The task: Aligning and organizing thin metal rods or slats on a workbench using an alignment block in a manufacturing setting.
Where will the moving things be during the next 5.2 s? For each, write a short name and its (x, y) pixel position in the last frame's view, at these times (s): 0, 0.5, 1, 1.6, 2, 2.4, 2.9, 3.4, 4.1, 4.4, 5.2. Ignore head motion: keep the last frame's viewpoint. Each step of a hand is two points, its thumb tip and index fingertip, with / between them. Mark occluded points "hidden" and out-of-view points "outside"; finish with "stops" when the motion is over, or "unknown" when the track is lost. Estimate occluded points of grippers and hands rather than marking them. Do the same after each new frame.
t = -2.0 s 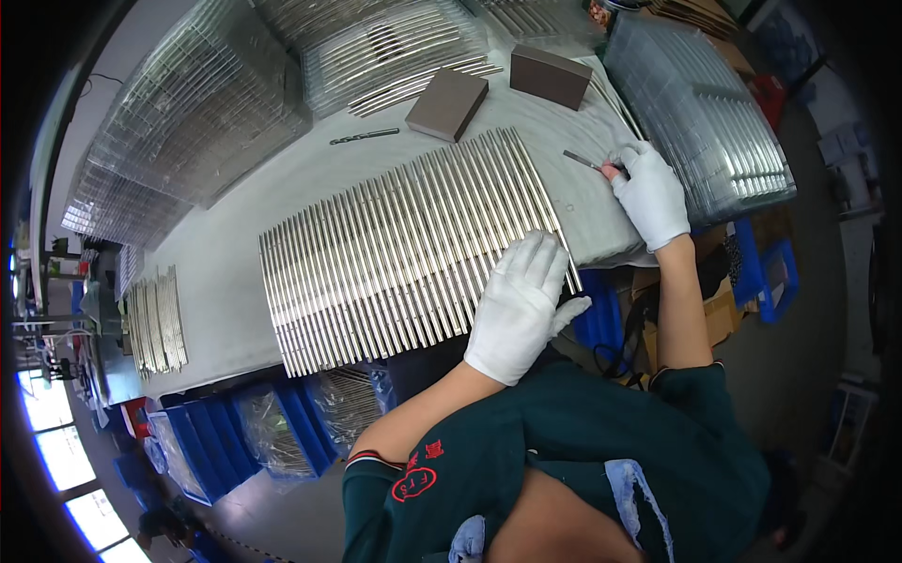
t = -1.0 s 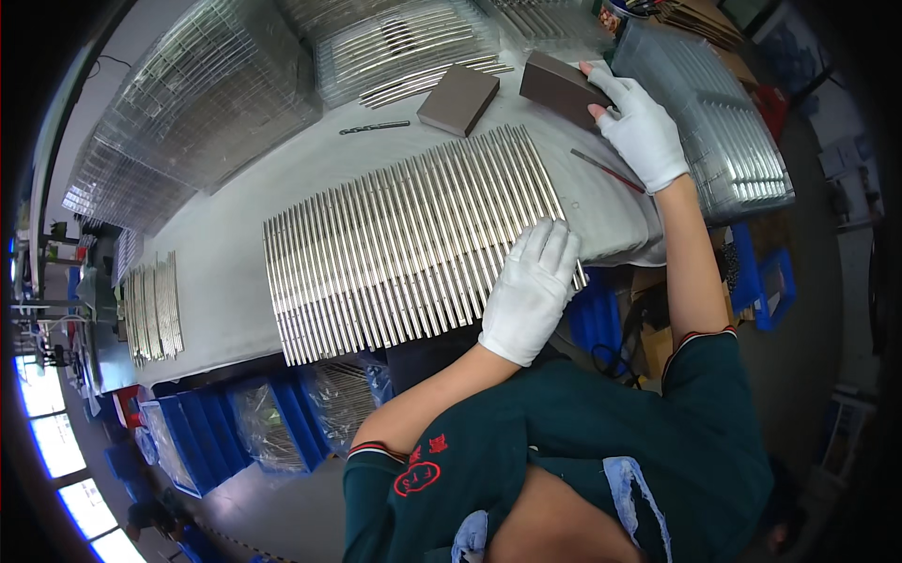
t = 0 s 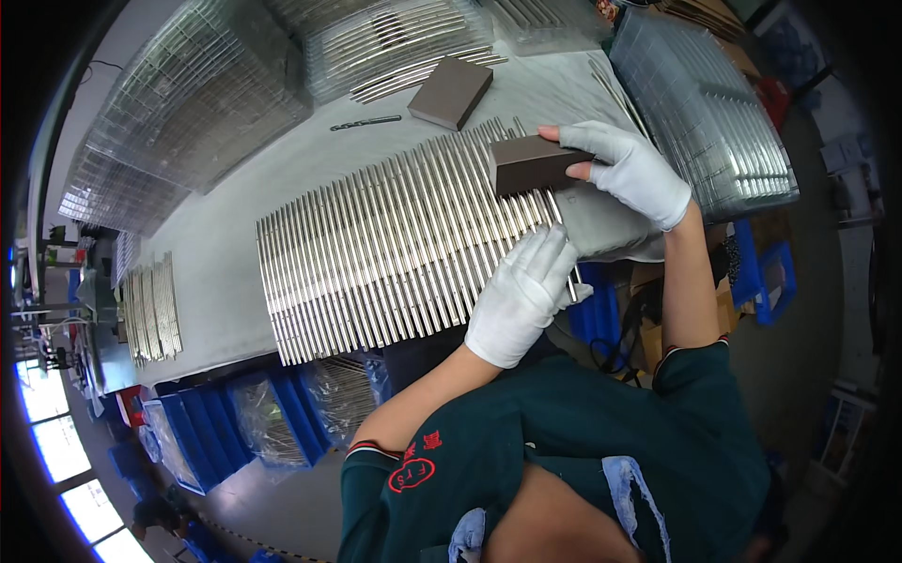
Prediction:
brown sanding block: (538, 165) (548, 69) (553, 66) (553, 66) (553, 66) (553, 66) (553, 66) (553, 66) (547, 64) (451, 168) (388, 213)
left hand: (580, 292)/(573, 245) (580, 294)/(575, 243) (583, 286)/(575, 240) (566, 301)/(562, 248) (520, 314)/(489, 243) (506, 313)/(473, 241) (505, 319)/(469, 251) (422, 323)/(413, 272) (428, 319)/(419, 276) (442, 331)/(427, 291) (456, 329)/(430, 295)
right hand: (578, 165)/(545, 127) (565, 80)/(563, 42) (484, 132)/(482, 123) (461, 138)/(459, 121) (450, 148)/(443, 131) (431, 151)/(429, 135) (435, 150)/(428, 131) (527, 104)/(524, 69) (560, 54)/(554, 10) (482, 179)/(441, 132) (426, 222)/(371, 197)

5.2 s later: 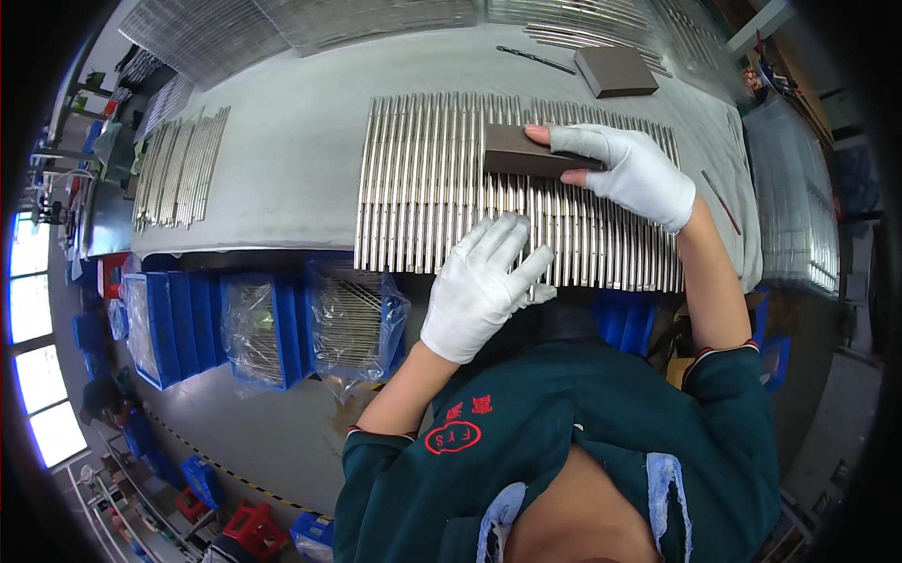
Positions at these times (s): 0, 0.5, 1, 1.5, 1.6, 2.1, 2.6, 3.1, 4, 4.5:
brown sanding block: (541, 152) (606, 166) (567, 155) (708, 98) (712, 95) (711, 104) (707, 102) (711, 92) (471, 171) (555, 180)
left hand: (546, 292)/(542, 248) (526, 283)/(546, 245) (537, 292)/(550, 247) (536, 293)/(545, 240) (542, 306)/(544, 239) (546, 304)/(537, 206) (496, 292)/(471, 224) (454, 273)/(472, 224) (488, 285)/(485, 239) (509, 287)/(489, 244)
right hand: (568, 177)/(532, 128) (629, 190)/(598, 137) (591, 178)/(550, 130) (715, 118)/(726, 74) (715, 111)/(729, 76) (723, 132)/(745, 98) (715, 123)/(734, 100) (723, 114)/(739, 97) (512, 193)/(467, 148) (591, 199)/(554, 148)

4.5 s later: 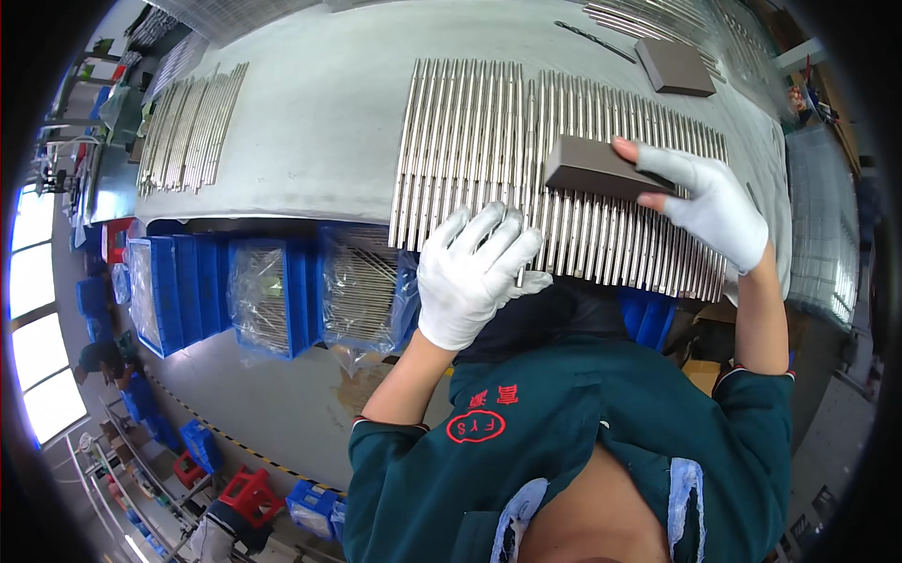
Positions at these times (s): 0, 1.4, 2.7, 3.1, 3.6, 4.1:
brown sanding block: (606, 170) (771, 147) (773, 137) (805, 163) (823, 168) (823, 168)
row of thin metal rods: (564, 176) (564, 176) (575, 177) (583, 177) stops
left hand: (546, 276)/(532, 229) (524, 277)/(526, 229) (542, 277)/(523, 195) (532, 269)/(520, 204) stops
right hand: (641, 197)/(613, 138) (775, 165)/(787, 135) (758, 145)/(772, 118) (754, 169)/(766, 133) (755, 220)/(760, 223) (691, 101)/(679, 37)

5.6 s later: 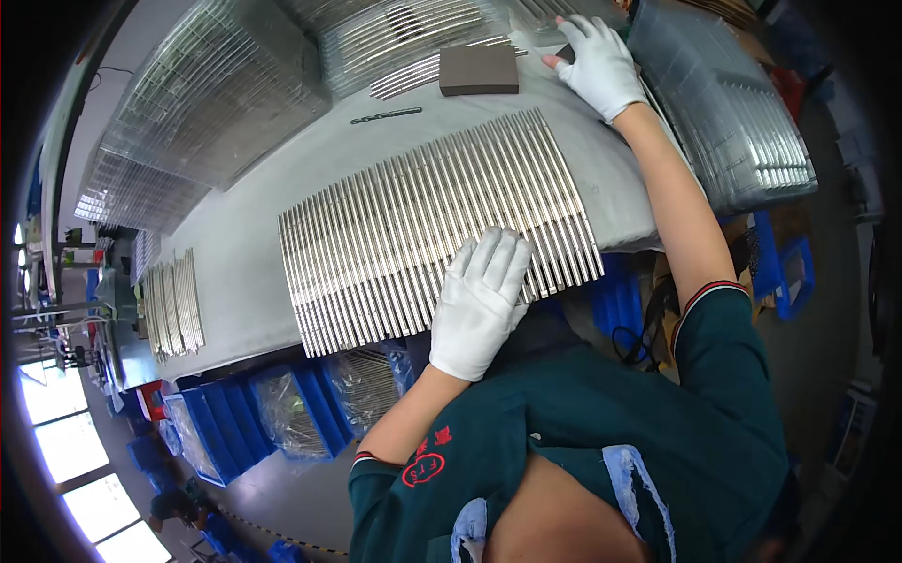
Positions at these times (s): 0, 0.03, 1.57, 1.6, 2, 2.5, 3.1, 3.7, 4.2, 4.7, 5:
row of thin metal rods: (437, 234) (438, 233) (425, 232) (425, 232) (425, 232) (426, 236) (390, 250) stops
left hand: (520, 301)/(525, 242) (517, 303)/(525, 243) (603, 331)/(604, 243) (603, 331)/(604, 243) (602, 321)/(603, 236) (554, 326)/(546, 240) (574, 328)/(578, 240) (596, 337)/(606, 245) (566, 327)/(558, 235) (540, 339)/(525, 246) (551, 328)/(535, 236)
right hand: (549, 58)/(560, 18) (549, 61)/(560, 22) (545, 58)/(556, 22) (544, 59)/(554, 24) (534, 71)/(536, 38) (531, 73)/(532, 41) (533, 76)/(536, 47) (536, 71)/(539, 35) (532, 76)/(538, 43) (535, 76)/(540, 45) (524, 77)/(518, 40)

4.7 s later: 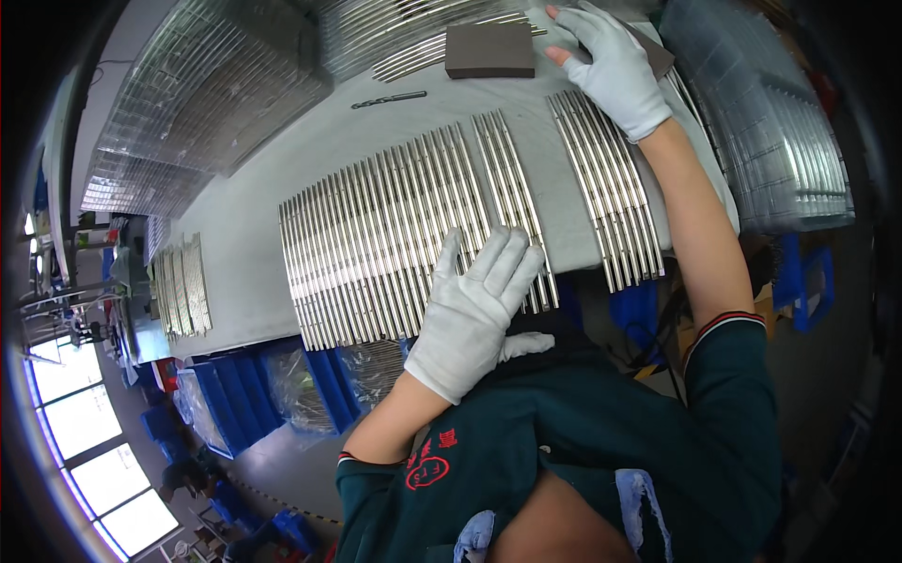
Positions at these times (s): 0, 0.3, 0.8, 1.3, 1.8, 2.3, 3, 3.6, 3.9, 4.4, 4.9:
brown sanding block: (648, 53) (648, 53) (648, 53) (648, 53) (648, 53) (648, 53) (648, 53) (648, 53) (618, 47) stops
thin red-handled file: hidden hidden hidden hidden hidden hidden hidden (665, 143) (665, 143) (669, 132) (591, 139)
row of thin metal rods: (385, 243) (385, 243) (389, 242) (366, 250) stops
left hand: (544, 346)/(534, 247) (557, 335)/(546, 236) (512, 339)/(485, 247) (561, 342)/(554, 245) (533, 340)/(516, 244) (483, 308)/(472, 247) (492, 309)/(477, 256) (495, 304)/(476, 255) (496, 302)/(478, 254) (502, 302)/(482, 253) (507, 314)/(492, 267)
right hand: (555, 56)/(561, 21) (543, 56)/(535, 15) (551, 57)/(548, 16) (553, 53)/(547, 15) (548, 47)/(541, 7) (554, 53)/(550, 16) (566, 42)/(565, 1) outside (616, 65)/(624, 22) (680, 135)/(688, 138) (595, 147)/(607, 134)

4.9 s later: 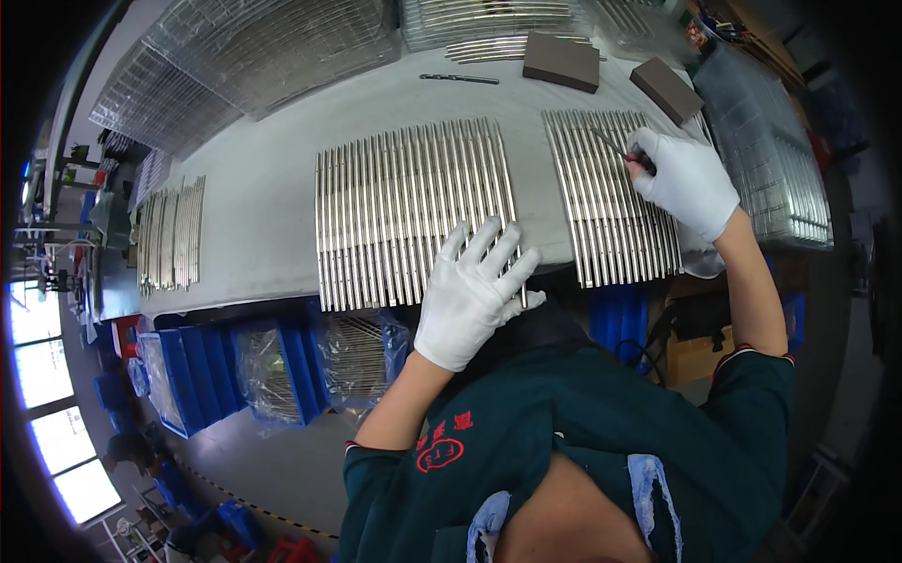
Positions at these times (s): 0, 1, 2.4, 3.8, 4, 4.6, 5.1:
brown sanding block: (667, 90) (667, 90) (664, 89) (509, 174) (561, 159) (508, 176) (561, 165)
thin red-handled file: (627, 155) (572, 198) (688, 175) hidden hidden hidden hidden
single thin metal rod: (512, 208) (530, 221) (519, 218) (530, 218) stops
left hand: (534, 299)/(532, 250) (551, 317)/(544, 272) (542, 312)/(541, 270) (554, 312)/(542, 273) (557, 311)/(542, 273) (559, 314)/(546, 273) (556, 306)/(543, 271)
right hand: (634, 161)/(644, 153) (581, 200)/(572, 193) (662, 89)/(673, 60) (563, 182)/(504, 155) (596, 167)/(548, 132) (565, 182)/(511, 151) (603, 177)/(550, 139)

